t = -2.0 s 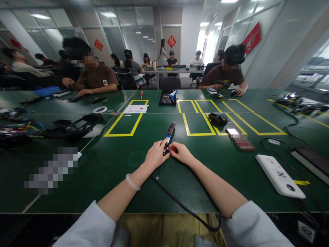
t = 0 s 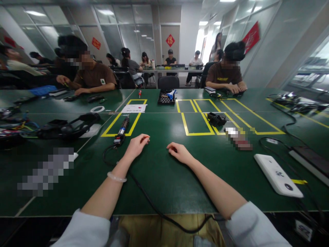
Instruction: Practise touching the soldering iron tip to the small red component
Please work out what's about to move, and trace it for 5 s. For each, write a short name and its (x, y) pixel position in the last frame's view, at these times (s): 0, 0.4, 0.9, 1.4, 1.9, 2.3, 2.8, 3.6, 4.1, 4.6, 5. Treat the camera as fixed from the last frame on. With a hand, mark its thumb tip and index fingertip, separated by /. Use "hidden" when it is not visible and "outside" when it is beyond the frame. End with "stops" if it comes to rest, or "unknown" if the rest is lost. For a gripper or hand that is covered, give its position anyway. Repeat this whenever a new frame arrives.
black corded soldering iron with blue label: (122, 130) (122, 130) (122, 130) (122, 130) (123, 130) (123, 131) (145, 133) (166, 138) (166, 138) (152, 132) (124, 130)
small red component: (149, 139) (166, 150) (167, 149) (167, 149) (166, 149) (166, 149) (166, 149) (167, 149) (165, 149) (147, 145) (133, 141)
left hand: (148, 138)/(150, 138) (165, 151)/(168, 142) (165, 151)/(168, 140) (167, 151)/(167, 150) (129, 138)/(119, 129) (126, 141)/(120, 134) (148, 145)/(145, 137) (164, 154)/(165, 141) (167, 150)/(165, 140) (151, 143)/(148, 134) (125, 137)/(120, 133)

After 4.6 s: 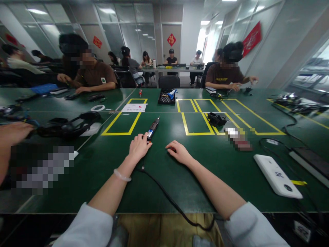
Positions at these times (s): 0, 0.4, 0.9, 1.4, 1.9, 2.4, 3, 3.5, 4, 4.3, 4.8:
black corded soldering iron with blue label: (152, 131) (124, 129) (120, 129) (120, 130) (120, 130) (120, 130) (120, 129) (126, 128) (158, 135) (167, 139) (168, 137)
small red component: (146, 144) (133, 141) (118, 137) (167, 147) stops
left hand: (151, 143)/(148, 133) (125, 136)/(120, 132) (120, 138)/(116, 135) (165, 149)/(166, 148) (166, 149)/(167, 147) (167, 150)/(167, 149) (125, 136)/(115, 130) (131, 140)/(125, 135) (159, 150)/(157, 138) (166, 154)/(166, 141) (169, 151)/(166, 141)

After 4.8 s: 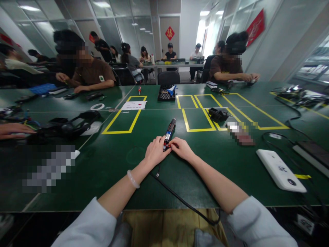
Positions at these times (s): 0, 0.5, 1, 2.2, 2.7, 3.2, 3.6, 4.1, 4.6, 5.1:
black corded soldering iron with blue label: (169, 134) (160, 131) (115, 128) (113, 130) (113, 130) (113, 130) (114, 130) (140, 130) (167, 136) (169, 137)
left hand: (170, 148)/(167, 138) (159, 143)/(156, 133) (118, 136)/(112, 131) (165, 148)/(166, 142) (167, 148)/(167, 146) (134, 133)/(128, 126) (119, 140)/(111, 133) (144, 141)/(138, 134) (166, 150)/(165, 138) (168, 150)/(166, 139)

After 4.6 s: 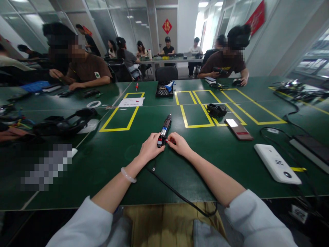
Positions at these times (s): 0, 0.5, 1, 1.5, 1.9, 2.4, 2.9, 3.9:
black corded soldering iron with blue label: (164, 131) (165, 132) (162, 130) (117, 126) (105, 128) stops
small red component: (167, 140) (165, 143) hidden hidden hidden (136, 131) (163, 145) (164, 143)
left hand: (164, 146)/(162, 134) (166, 146)/(163, 135) (162, 142)/(159, 131) (121, 135)/(113, 130) (112, 137)/(102, 134) (138, 133)/(138, 131) (164, 148)/(166, 137) (164, 146)/(164, 145)
right hand: (169, 142)/(169, 142) (167, 143)/(166, 144) (169, 144)/(165, 141) (169, 144)/(166, 141) (169, 144)/(166, 141) (169, 144)/(165, 142) (165, 149)/(163, 147) (165, 146)/(165, 143)

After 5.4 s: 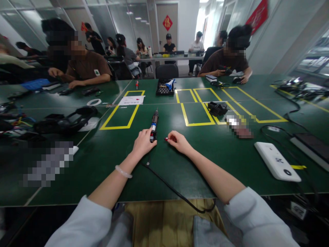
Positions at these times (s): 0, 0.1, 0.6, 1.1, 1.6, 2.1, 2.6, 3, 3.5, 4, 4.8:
black corded soldering iron with blue label: (154, 127) (160, 128) (167, 130) (168, 128) (145, 126) (111, 125) stops
small red component: (167, 139) (168, 137) (168, 139) (168, 138) (149, 135) (130, 132) (113, 129) (163, 136) (166, 138) stops
left hand: (155, 141)/(153, 129) (160, 142)/(159, 129) (167, 145)/(167, 131) (169, 140)/(166, 129) (146, 136)/(142, 127) (116, 133)/(107, 129) (117, 130)/(114, 129) (163, 138)/(165, 135) (166, 143)/(168, 136) (167, 140)/(168, 139) (122, 132)/(111, 126)

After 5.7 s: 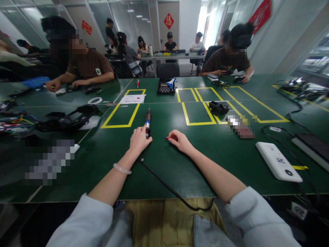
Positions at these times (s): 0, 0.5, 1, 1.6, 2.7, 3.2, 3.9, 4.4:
black corded soldering iron with blue label: (148, 124) (167, 129) (168, 128) (148, 125) (111, 125) stops
small red component: (167, 138) (168, 139) (167, 139) hidden (129, 128) (166, 138) (170, 138) (167, 137)
left hand: (151, 137)/(148, 128) (166, 145)/(166, 131) (168, 141)/(165, 129) (148, 135)/(143, 126) (130, 126)/(128, 125) (167, 140)/(168, 134) (169, 140)/(170, 137) (165, 137)/(165, 137)

